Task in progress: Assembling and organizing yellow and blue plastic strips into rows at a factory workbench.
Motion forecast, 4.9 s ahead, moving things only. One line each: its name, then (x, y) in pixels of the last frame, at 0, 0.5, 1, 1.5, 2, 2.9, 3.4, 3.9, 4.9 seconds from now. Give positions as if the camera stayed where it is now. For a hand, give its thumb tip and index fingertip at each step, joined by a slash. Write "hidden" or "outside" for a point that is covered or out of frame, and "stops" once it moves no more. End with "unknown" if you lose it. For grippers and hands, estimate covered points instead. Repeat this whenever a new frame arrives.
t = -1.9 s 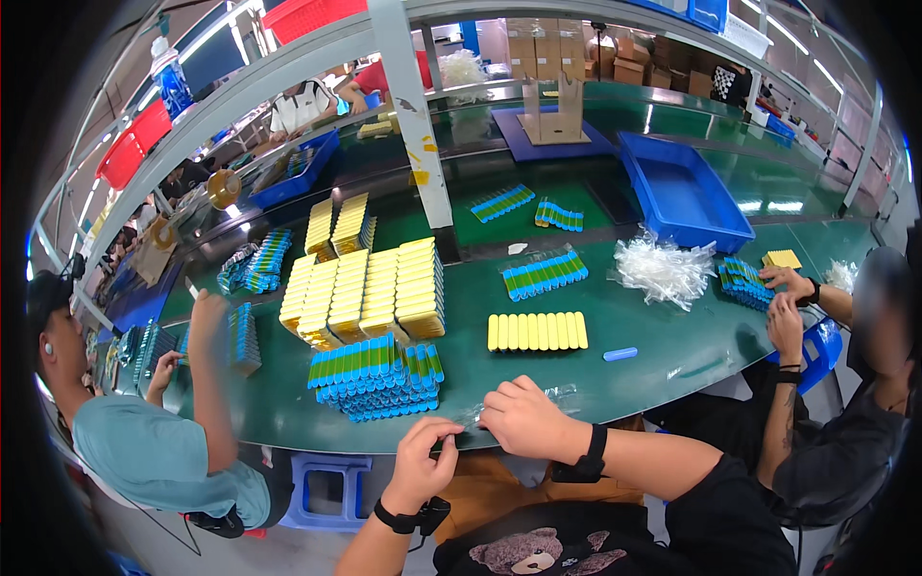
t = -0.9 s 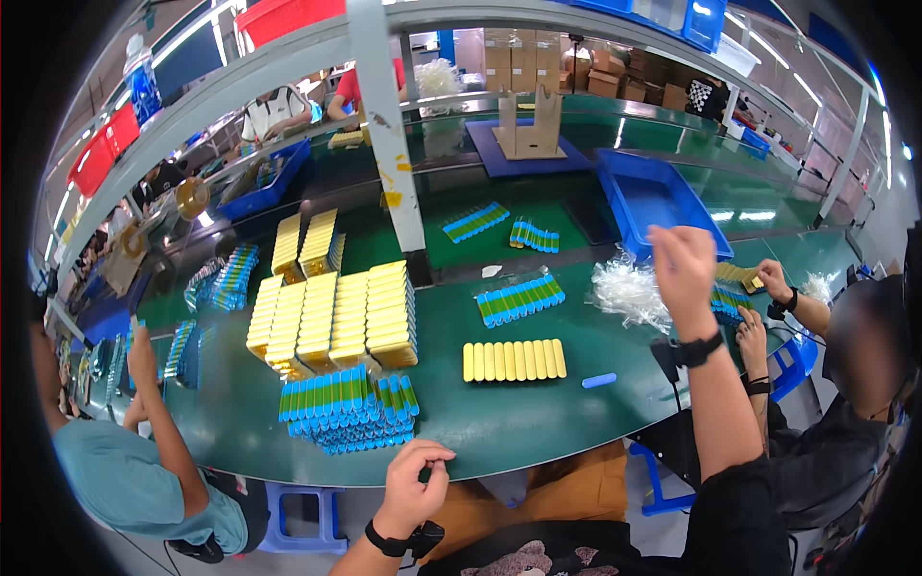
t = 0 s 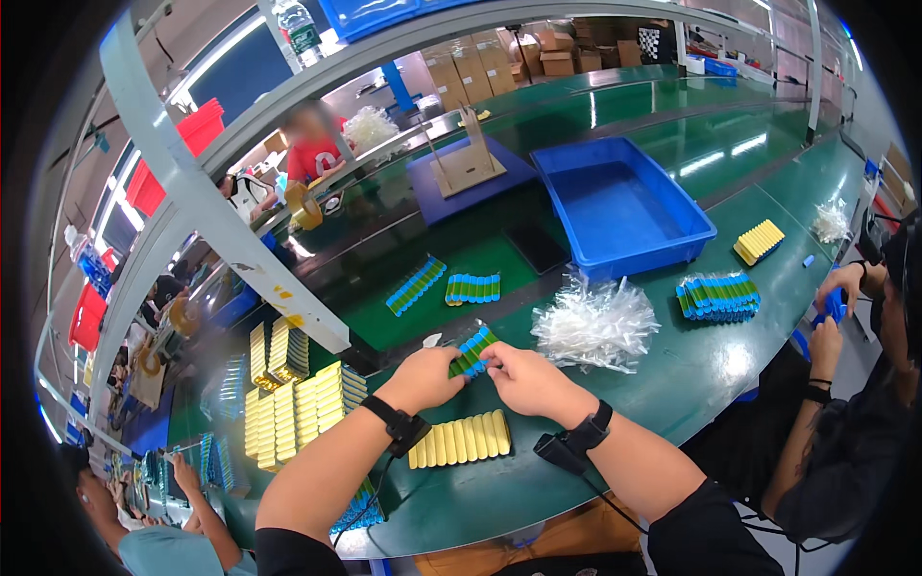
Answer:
yellow and blue plastic strip row: (473, 353) (472, 356) (469, 356) (470, 350) (381, 283) (464, 534) (481, 519) (489, 518) (493, 523)
small blue scraper stick: (551, 448) (551, 448) (551, 448) (551, 448) (551, 448) (551, 448) (551, 448) (549, 468) (519, 488)
left hand: (465, 378)/(457, 356) (476, 385)/(455, 352) (471, 382)/(452, 352) (463, 361)/(451, 353) (364, 266)/(365, 283) (430, 548)/(423, 532) (461, 555)/(450, 530) (492, 555)/(459, 518) (426, 557)/(419, 546)
right hand: (495, 373)/(489, 358) (498, 366)/(490, 355) (497, 375)/(489, 366) (495, 386)/(485, 367) (483, 396)/(481, 363) (487, 536)/(470, 531) (536, 519)/(517, 511) (550, 471)/(545, 462) (535, 502)/(518, 489)

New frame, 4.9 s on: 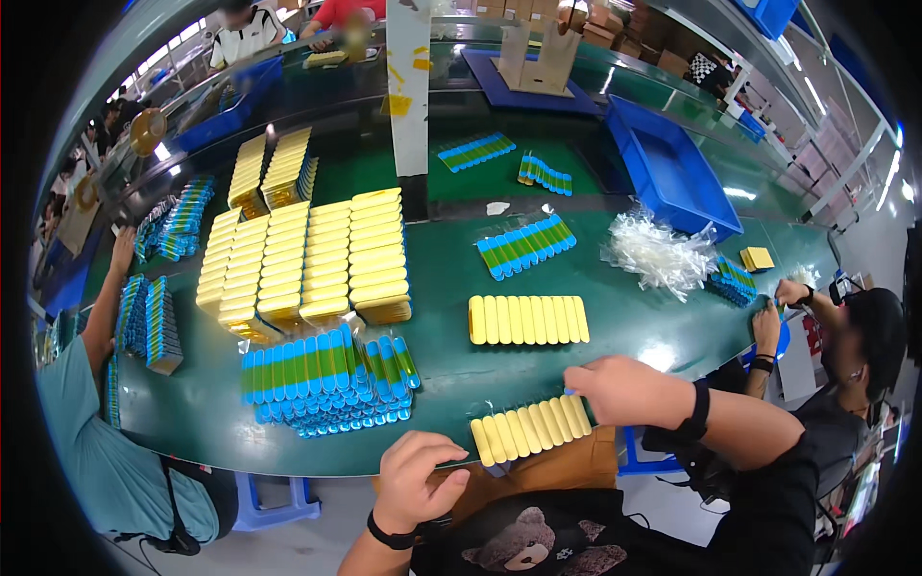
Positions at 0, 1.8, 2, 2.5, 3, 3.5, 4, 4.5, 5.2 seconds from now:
yellow and blue plastic strip row: (530, 429) hidden hidden hidden (515, 416) (525, 435) (551, 378) (521, 317) (528, 316)
small blue scraper stick: (571, 389) (621, 328) stops
clear plastic film scrap: hidden hidden hidden hidden hidden (578, 424) (578, 424) (578, 424) (546, 412)
left hand: (469, 469)/(458, 455) (510, 409)/(506, 398) (512, 366)/(495, 365) (504, 366)/(488, 363) (512, 427)/(508, 410) (473, 475)/(476, 470) (473, 383)/(472, 377) (475, 300)/(466, 289) (465, 419)/(468, 418)
right hand: (584, 406)/(569, 390) (535, 409)/(529, 395) (518, 374)/(518, 365) (516, 372)/(519, 364) (531, 425)/(530, 405) (581, 447)/(582, 432) (609, 361)/(607, 350) (568, 297)/(572, 289) (485, 420)/(481, 405)

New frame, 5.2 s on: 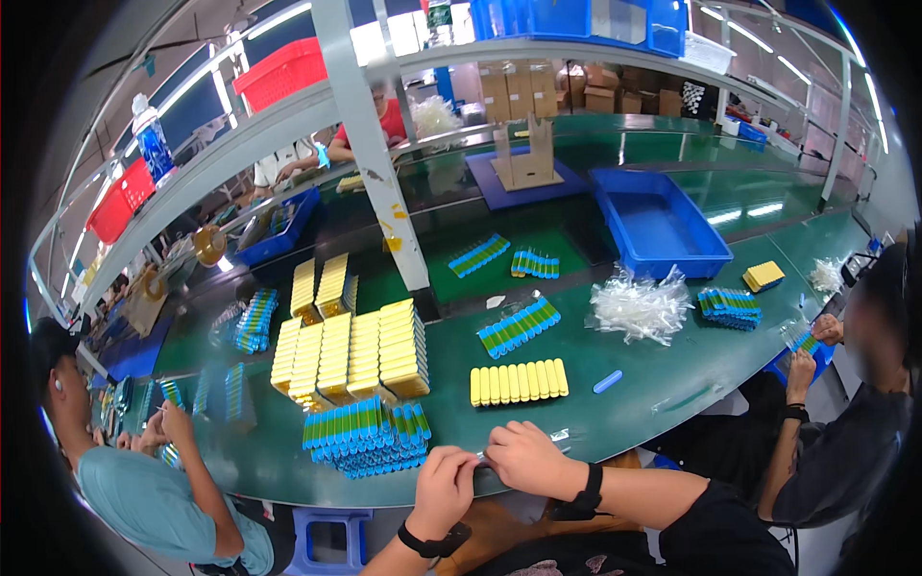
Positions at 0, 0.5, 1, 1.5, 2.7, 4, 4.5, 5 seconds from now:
yellow and blue plastic strip row: (519, 327) (519, 327) (519, 327) (518, 324) (468, 219) (526, 477) (503, 480) (537, 475)
small blue scraper stick: (608, 382) (608, 382) (608, 382) (608, 382) (608, 382) (608, 382) (599, 388) (613, 408)
clear plastic film scrap: (519, 448) (658, 263) hidden hidden hidden hidden hidden hidden
left hand: (471, 464)/(472, 462) (469, 469)/(466, 467) (486, 460)/(483, 455) (518, 341)/(509, 320) (467, 218)/(469, 222) (489, 501)/(497, 476) (587, 491)/(567, 453) (539, 507)/(520, 467)
right hand: (493, 467)/(490, 456) (661, 270)/(665, 276) (594, 314)/(607, 294) (534, 315)/(527, 311) (530, 336)/(528, 308) (580, 475)/(554, 469) (599, 394)/(594, 379) (614, 411)/(614, 394)

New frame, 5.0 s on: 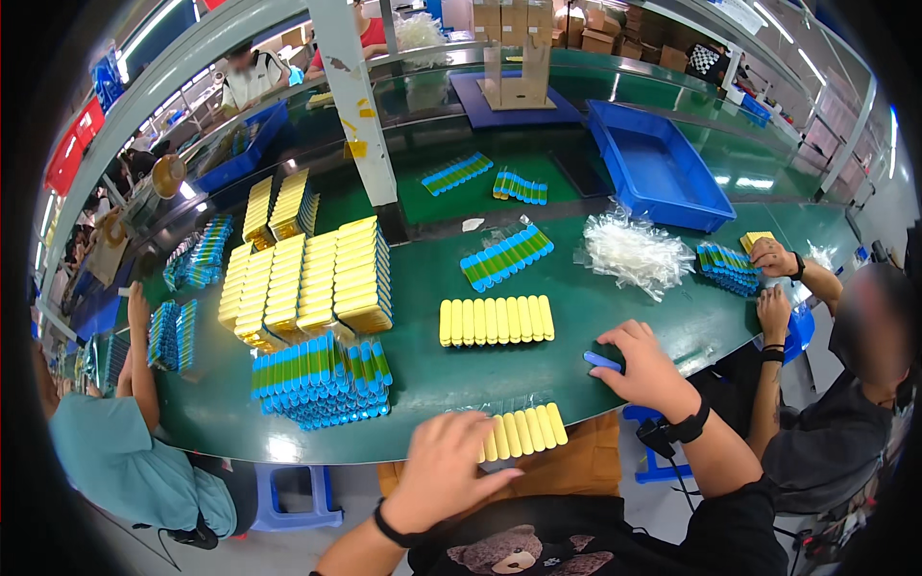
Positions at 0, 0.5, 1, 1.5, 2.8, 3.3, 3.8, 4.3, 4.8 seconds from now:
yellow and blue plastic strip row: (516, 433) (507, 435) (494, 442) (494, 442) (494, 442) (488, 437) (491, 420) (494, 404) (502, 432)
small blue scraper stick: (602, 361) (574, 391) (449, 419) (495, 411) (590, 393) (601, 344) stops
left hand: (517, 471)/(496, 424) (484, 467)/(455, 431) (441, 452)/(430, 447) (450, 457)/(437, 451) (423, 445)/(419, 443) (477, 459)/(475, 440) (488, 383)/(475, 381) (491, 401)/(478, 403) (456, 463)/(462, 439)
right hand: (602, 365)/(603, 345) (578, 395)/(570, 383) (483, 427)/(469, 411) (512, 418)/(510, 412) (589, 400)/(588, 393) (511, 458)/(515, 428) (505, 389)/(508, 380) (505, 407)/(513, 400) (554, 446)/(548, 425)

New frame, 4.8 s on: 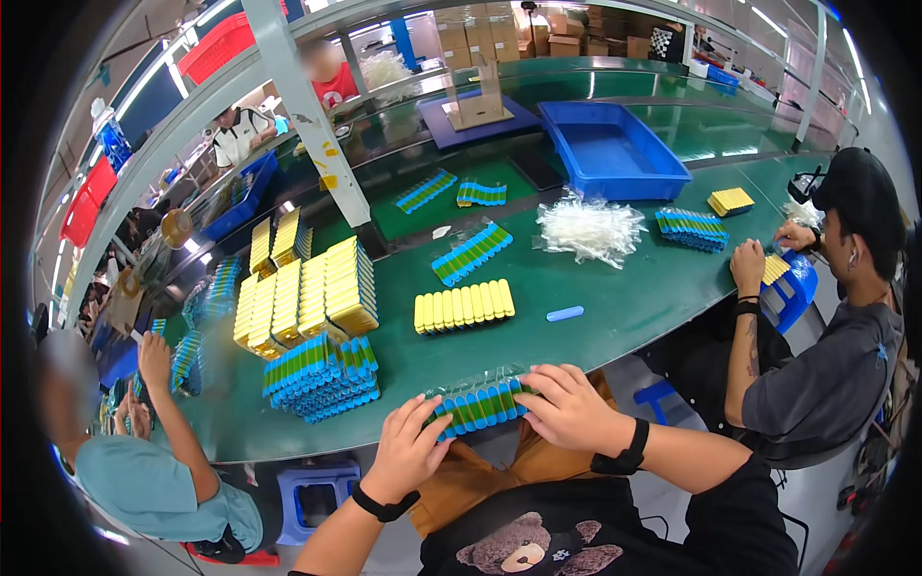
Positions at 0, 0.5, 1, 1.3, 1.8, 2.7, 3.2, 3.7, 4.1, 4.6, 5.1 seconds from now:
yellow and blue plastic strip row: (481, 406) (479, 410) (473, 345) (462, 303) stops
clear plastic film scrap: hidden (475, 388) (475, 388) (475, 388) (475, 388) (473, 386) (569, 126) hidden hidden hidden hidden
left hand: (446, 442)/(445, 416) (438, 440)/(441, 437) (411, 353)/(409, 349) (421, 295)/(412, 293) (439, 344)/(438, 288) (426, 405)/(421, 402) (418, 408)/(415, 405) (428, 394)/(427, 389) (473, 267)/(462, 248) (471, 272)/(464, 253) (461, 282)/(469, 247)
right hand: (534, 416)/(519, 393) (538, 415)/(533, 404) (526, 320)/(521, 310) (494, 279)/(499, 279) (488, 329)/(477, 278) (450, 406)/(447, 400) (569, 136)/(570, 134) (515, 230)/(518, 210) (498, 255)/(491, 250) (501, 260)/(490, 255) (500, 262)/(491, 257)

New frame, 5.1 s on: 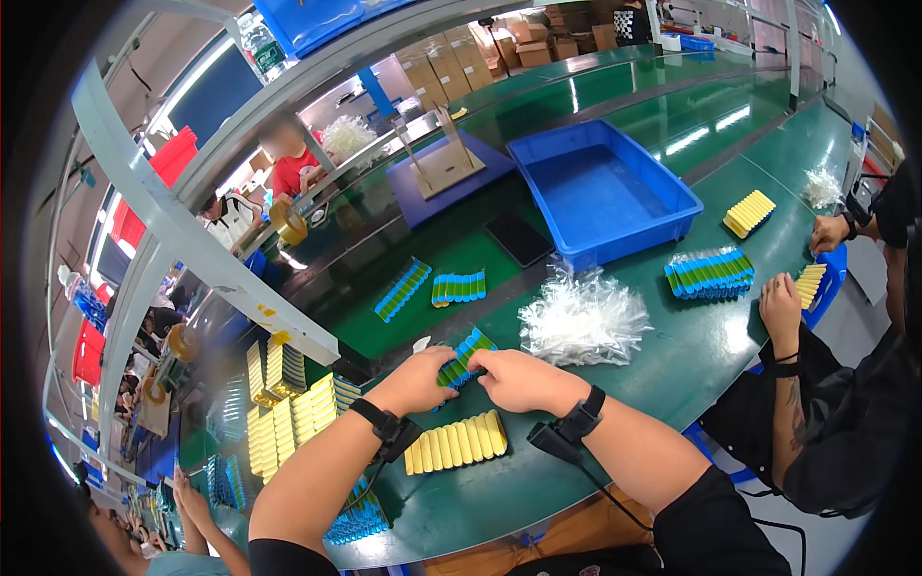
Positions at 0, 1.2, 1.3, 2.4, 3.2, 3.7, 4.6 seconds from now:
yellow and blue plastic strip row: (464, 360) (369, 431) (381, 459) (457, 547) (446, 546) stops
small blue scraper stick: (560, 434) (560, 434) (560, 434) (557, 436) (514, 501) (526, 498) (452, 519)
left hand: (453, 396)/(455, 353) (337, 443)/(378, 417) (375, 483)/(392, 448) (556, 549)/(525, 510) (439, 548)/(429, 543) (427, 557)/(423, 552) (426, 553)/(421, 551)
right hand: (486, 379)/(476, 370) (406, 483)/(382, 449) (422, 492)/(399, 474) (566, 438)/(561, 424) (522, 505)/(520, 495) (547, 506)/(530, 495) (495, 524)/(475, 514)

